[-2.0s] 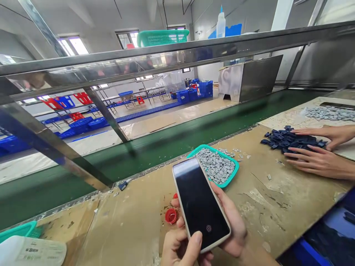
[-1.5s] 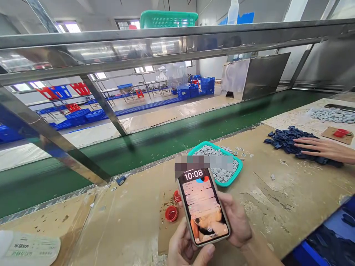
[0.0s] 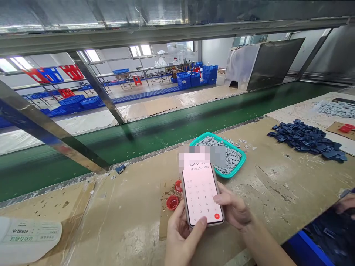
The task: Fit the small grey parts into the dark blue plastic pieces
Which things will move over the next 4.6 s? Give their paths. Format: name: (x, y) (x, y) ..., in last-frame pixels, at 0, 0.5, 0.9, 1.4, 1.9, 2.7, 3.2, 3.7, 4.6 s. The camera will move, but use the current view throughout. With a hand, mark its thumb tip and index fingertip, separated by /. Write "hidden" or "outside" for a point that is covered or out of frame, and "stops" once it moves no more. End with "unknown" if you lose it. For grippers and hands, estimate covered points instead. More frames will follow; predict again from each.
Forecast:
smartphone: (202, 192) (204, 190) (205, 189) (204, 190) (205, 191) (208, 187) (208, 185) (216, 185) (207, 175)
left hand: (204, 217)/(192, 195) (198, 209)/(195, 191) (201, 211)/(196, 190) (203, 212)/(195, 191) (199, 207)/(198, 196) (206, 200)/(189, 162) unknown
right hand: (215, 199)/(200, 182) (216, 187)/(201, 178) (210, 205)/(198, 178) (209, 205)/(198, 178) (211, 195)/(200, 178) (217, 180)/(201, 175) (221, 177)/(204, 171) (230, 172)/(210, 167) (215, 157)/(198, 155)

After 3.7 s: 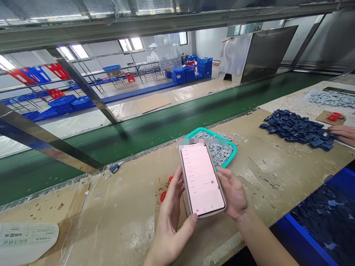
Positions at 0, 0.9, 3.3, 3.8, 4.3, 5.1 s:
smartphone: (202, 180) (194, 171) hidden hidden hidden hidden
teal basket of grey parts: (212, 149) (212, 149) (205, 150) (202, 154) (206, 154) (207, 154)
left hand: (197, 210)/(180, 172) (176, 196)/(178, 181) unknown
right hand: (215, 166)/(197, 163) (202, 153)/(185, 152) (206, 138)/(203, 139) (211, 139)/(216, 142) (215, 143)/(221, 146) (216, 143)/(220, 146)

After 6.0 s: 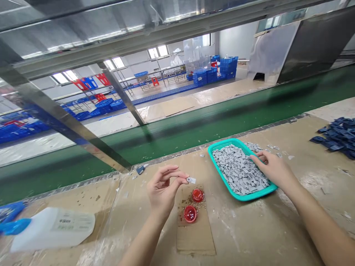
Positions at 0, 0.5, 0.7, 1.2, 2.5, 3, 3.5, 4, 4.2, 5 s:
small grey part: (191, 180) (157, 203) (158, 204) (165, 208) (207, 225) (208, 220) (263, 159) hidden hidden hidden
small grey part: (202, 155) (202, 155) (202, 155) (202, 155) (202, 155) (202, 155) (202, 155) (202, 150) (202, 148) (192, 200)
left hand: (183, 174)/(175, 168) (161, 211)/(158, 203) (162, 214)/(159, 208) (168, 219)/(169, 209) (190, 240)/(188, 232) (196, 230)/(193, 221) unknown
right hand: (251, 157)/(255, 160) (253, 162)/(258, 162) (254, 162)/(258, 162) (253, 160)/(258, 162) (213, 225)/(207, 227) (214, 218)/(211, 222) (272, 161)/(268, 161) (266, 154)/(265, 147) (274, 153)/(273, 148) (201, 208)/(198, 208)

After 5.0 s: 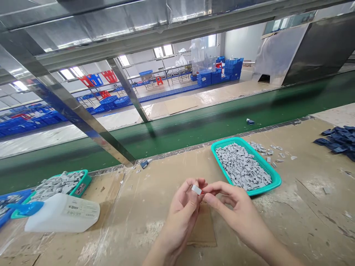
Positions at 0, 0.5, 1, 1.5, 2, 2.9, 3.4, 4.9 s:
small grey part: (196, 190) (194, 193) (205, 181) (204, 188) (203, 189) (221, 177) (210, 181) (203, 199)
dark blue plastic piece with grey tip: (250, 121) (250, 121) (250, 121) (250, 121) (250, 121) (250, 121) (201, 128) (195, 198)
left hand: (198, 190)/(201, 189) (194, 193)/(195, 184) (154, 184)/(148, 178) (156, 186)/(156, 183) (158, 186)/(158, 184) (181, 152)/(181, 153) (201, 130)/(197, 132) (201, 203)/(195, 194)
right hand: (205, 196)/(202, 197) (197, 191)/(197, 199) (206, 180)/(213, 190) (202, 185)/(212, 193) (202, 186)/(212, 194) (219, 178)/(219, 188) (212, 174)/(210, 185) (205, 195)/(214, 207)

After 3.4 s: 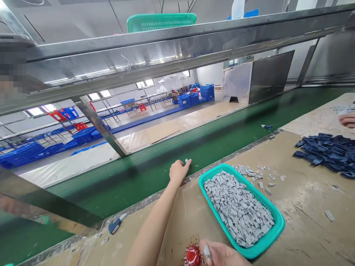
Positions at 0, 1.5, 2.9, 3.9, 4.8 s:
small grey part: (207, 251) outside outside outside outside
dark blue plastic piece with grey tip: (186, 162) outside outside outside outside
left hand: (188, 162)/(184, 164) outside outside outside outside
right hand: (208, 247)/(208, 258) outside outside (197, 265)/outside outside

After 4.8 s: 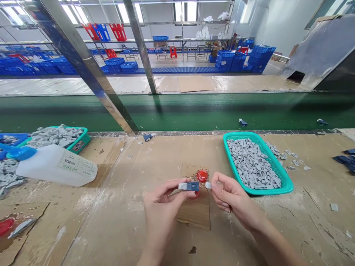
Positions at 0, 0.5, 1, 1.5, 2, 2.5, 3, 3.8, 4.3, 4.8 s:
dark blue plastic piece with grey tip: (190, 186) (198, 190) (201, 191) (198, 178) (176, 140) (164, 131) (154, 125) stops
dark blue plastic piece with grey tip: (243, 123) (243, 123) (243, 123) (243, 123) (243, 123) (243, 123) (222, 112) (162, 186) (161, 190) (169, 191)
small grey part: hidden hidden hidden hidden hidden hidden (235, 155) (207, 173) stops
left hand: (193, 191)/(188, 182) (203, 193)/(201, 184) (206, 195)/(206, 185) (210, 189)/(206, 170) (186, 142)/(185, 135) (189, 118)/(187, 113) (200, 122)/(199, 120) (165, 189)/(157, 182) (169, 193)/(160, 187) (177, 194)/(166, 189)
right hand: (211, 182)/(217, 193) (209, 187)/(216, 197) (210, 189)/(207, 188) (220, 180)/(213, 187) (254, 160)/(249, 156) (238, 154)/(235, 156) (236, 157)/(233, 158) (208, 173)/(208, 178) stops

